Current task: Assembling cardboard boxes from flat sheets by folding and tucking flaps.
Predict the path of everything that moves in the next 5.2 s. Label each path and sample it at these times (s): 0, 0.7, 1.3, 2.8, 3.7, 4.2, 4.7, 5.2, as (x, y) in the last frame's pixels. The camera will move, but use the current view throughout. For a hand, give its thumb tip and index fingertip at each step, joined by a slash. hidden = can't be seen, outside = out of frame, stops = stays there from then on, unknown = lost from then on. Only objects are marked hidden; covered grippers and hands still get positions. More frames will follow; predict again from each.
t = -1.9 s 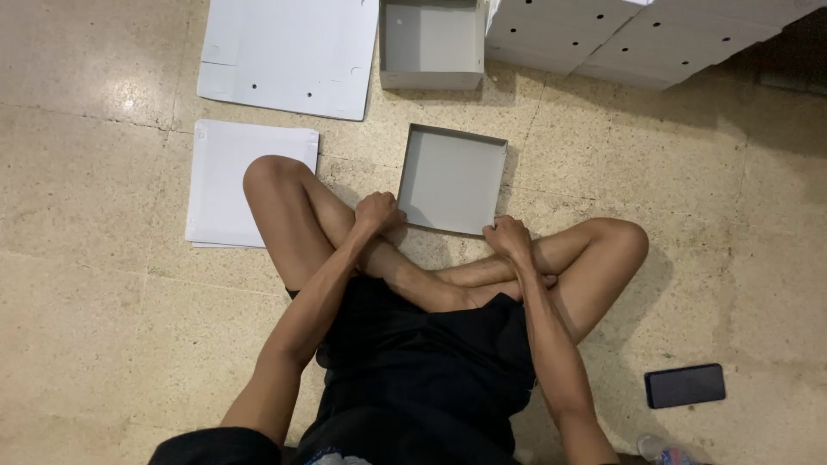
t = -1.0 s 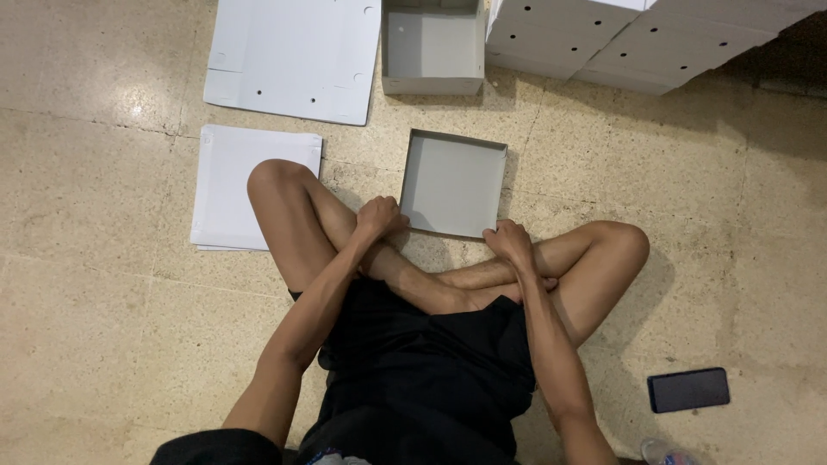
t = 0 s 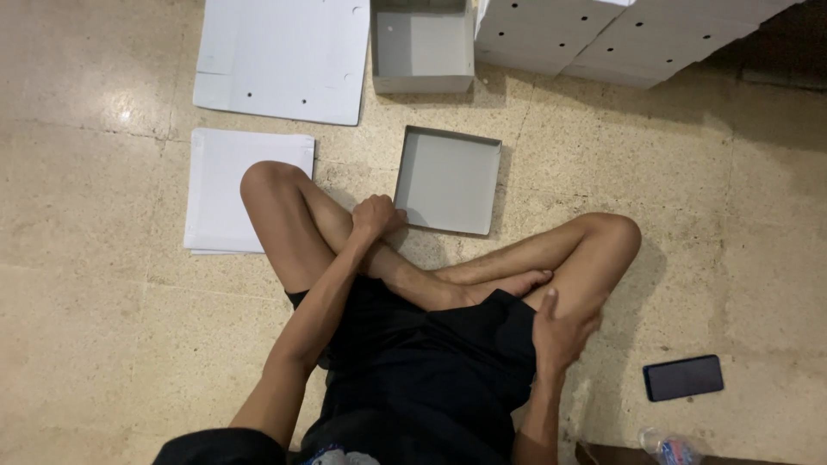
shallow white cardboard box lid with grey inside: (447, 181) (451, 180) (453, 181) (469, 162) (537, 156) (552, 178) stops
deep cardboard box base with holes: (423, 44) (423, 44) (423, 44) (423, 44) (428, 54) (442, 140) (441, 154) (439, 157)
left hand: (397, 211)/(386, 220) (397, 210)/(387, 218) (405, 224)/(390, 214) (408, 177)/(404, 184) (401, 109)/(412, 104) (407, 193)/(417, 188) (397, 207)/(398, 204) (395, 203)/(397, 204)
right hand: (553, 288)/(599, 300) (618, 266)/(601, 295) (474, 238)/(494, 218) (512, 197)/(511, 196) (589, 197)/(590, 188) (509, 188)/(521, 168) (475, 210)/(468, 199) (473, 202)/(469, 212)

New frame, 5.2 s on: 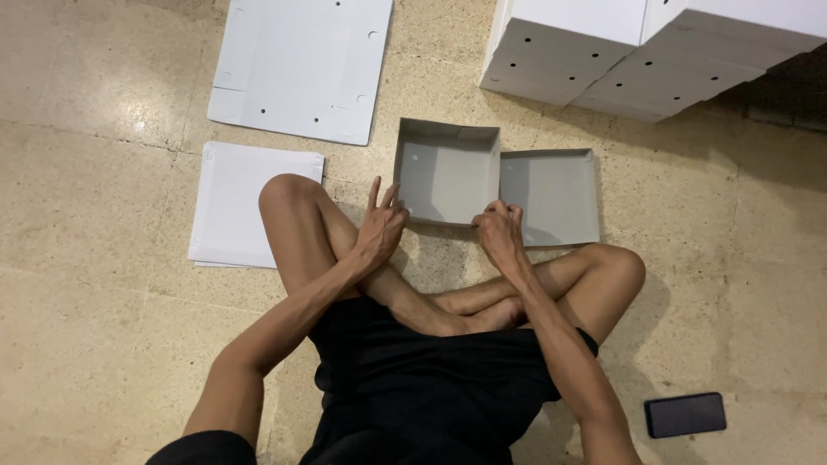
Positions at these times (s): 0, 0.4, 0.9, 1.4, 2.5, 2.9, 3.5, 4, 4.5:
deep cardboard box base with holes: (447, 173) (439, 188) (453, 215) (455, 211) stops
left hand: (402, 216)/(403, 218) (400, 199)/(361, 166) (402, 218)/(396, 201) (403, 235)/(385, 236) (394, 224)/(390, 231) (400, 231)/(388, 236) (420, 167)/(408, 177) (409, 166)/(411, 172) (408, 169)/(410, 171)
right hand: (479, 218)/(474, 228) (408, 265)/(403, 245) (486, 248)/(498, 245) (487, 248)/(501, 245) (490, 254)/(499, 265) (489, 255)/(500, 262) (502, 185)/(512, 188) stops

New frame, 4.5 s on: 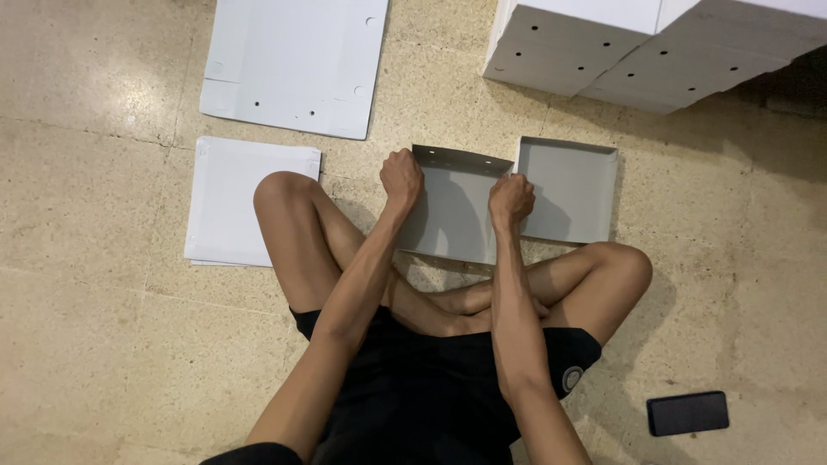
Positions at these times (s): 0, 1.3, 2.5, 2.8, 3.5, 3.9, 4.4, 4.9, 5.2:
shallow white cardboard box lid with grey inside: (566, 190) (566, 190) (566, 190) (566, 190) (573, 192) (579, 190) (574, 202) (532, 186) (450, 208)
deep cardboard box base with holes: (454, 205) (449, 193) (444, 197) (452, 193) (451, 189) stops
left hand: (407, 164)/(409, 165) (420, 239)/(392, 189) (392, 196)/(390, 180) (401, 237)/(396, 208) (393, 203)/(393, 196) (394, 209)/(392, 199) (394, 206)/(391, 194) (477, 247)/(484, 197) (406, 232)/(388, 208)
right hand: (509, 178)/(508, 185) (474, 228)/(498, 204) (473, 245)/(505, 217) (482, 238)/(487, 232) (608, 206)/(631, 192) (633, 201)/(634, 198) (635, 223)/(641, 208) (519, 250)/(557, 226) (460, 269)/(485, 233)

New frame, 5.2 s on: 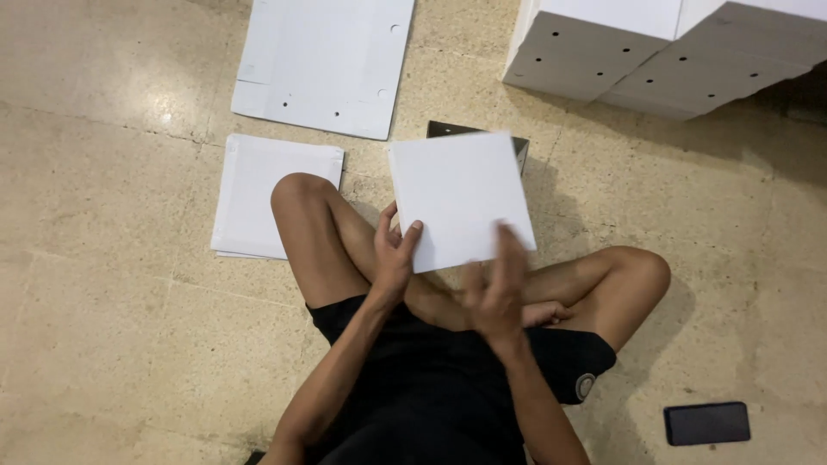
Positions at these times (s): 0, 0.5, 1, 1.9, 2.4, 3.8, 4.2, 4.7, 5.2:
shallow white cardboard box lid with grey inside: (461, 200) (472, 190) (471, 172) (464, 179) (465, 176) (464, 176) (464, 177) (467, 185) (457, 192)
deep cardboard box base with holes: (476, 134) (476, 134) (462, 145) (454, 161) (459, 157) (461, 165) (460, 173) (481, 195) (465, 209)
left hand: (418, 225)/(400, 202) (431, 199)/(418, 184) (426, 175)/(412, 164) (415, 204)/(408, 199) (457, 186)/(460, 156) (418, 137)/(419, 113) (420, 138)/(418, 114) (418, 168)/(411, 153) (394, 176)/(406, 194)
right hand: (470, 260)/(496, 225) (528, 227)/(521, 225) (511, 214)/(515, 216) (504, 230)/(506, 227) (459, 207)/(476, 181) (455, 153)/(479, 126) (426, 203)/(432, 173) (506, 193)/(518, 175) (490, 199)/(512, 180)

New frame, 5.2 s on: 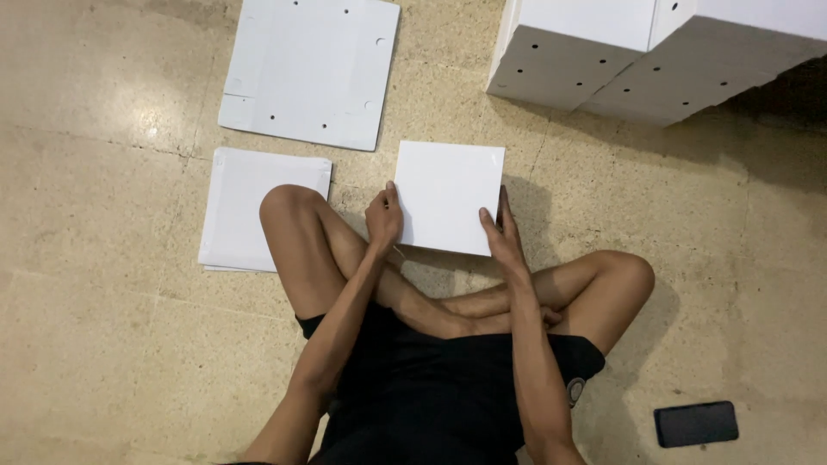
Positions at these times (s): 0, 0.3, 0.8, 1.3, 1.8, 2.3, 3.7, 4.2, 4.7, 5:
shallow white cardboard box lid with grey inside: (448, 198) (453, 199) (463, 188) (470, 213) (474, 224) (465, 215) (449, 231) (462, 218) (516, 121) (570, 10)
deep cardboard box base with holes: (448, 204) (456, 205) (460, 194) (467, 218) (471, 230) (462, 220) (448, 239) (460, 226) (514, 129) (567, 24)
left hand: (388, 183)/(400, 201) (417, 195)/(412, 171) (441, 231)/(419, 201) (433, 243)/(423, 220) (436, 243)/(428, 226) (434, 238)/(421, 221) (399, 257)/(402, 248) (403, 240)/(403, 229) (447, 154)/(439, 143) (493, 54)/(480, 54)
right hand: (480, 203)/(502, 186) (476, 219)/(503, 199) (417, 269)/(426, 228) (489, 213)/(513, 183) (459, 193)/(464, 162) (499, 227)/(519, 208) (452, 264)/(477, 242) (506, 253)/(523, 262) (561, 181)/(550, 183) (613, 84)/(604, 94)

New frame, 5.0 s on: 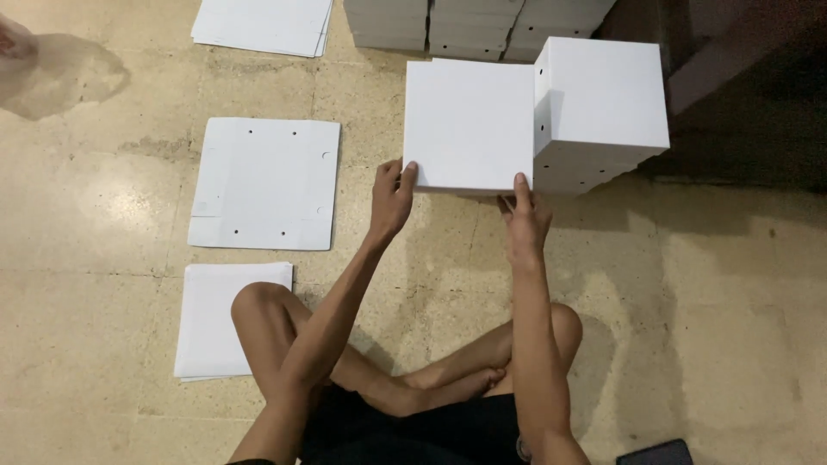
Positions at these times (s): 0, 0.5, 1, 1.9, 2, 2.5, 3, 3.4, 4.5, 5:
shallow white cardboard box lid with grey inside: (469, 125) (492, 98) (499, 86) (475, 97) stops
deep cardboard box base with holes: (469, 136) (491, 117) (498, 107) (474, 156) stops
left hand: (414, 162)/(408, 158) (446, 125)/(431, 122) (445, 119)/(434, 103) (346, 212)/(347, 202) (283, 258)/(277, 243) (246, 386)/(218, 386) (246, 384)/(211, 391) (250, 385)/(218, 389) (257, 386)/(224, 390) (258, 386)/(225, 390)
right hand: (516, 178)/(516, 181) (538, 153)/(535, 165) (544, 143)/(539, 161) (483, 273)/(491, 276) (496, 307)/(514, 305) (408, 348)/(430, 354) (393, 339)/(407, 347) (337, 303)/(350, 302) (310, 255)/(339, 245) (309, 254)/(339, 242)

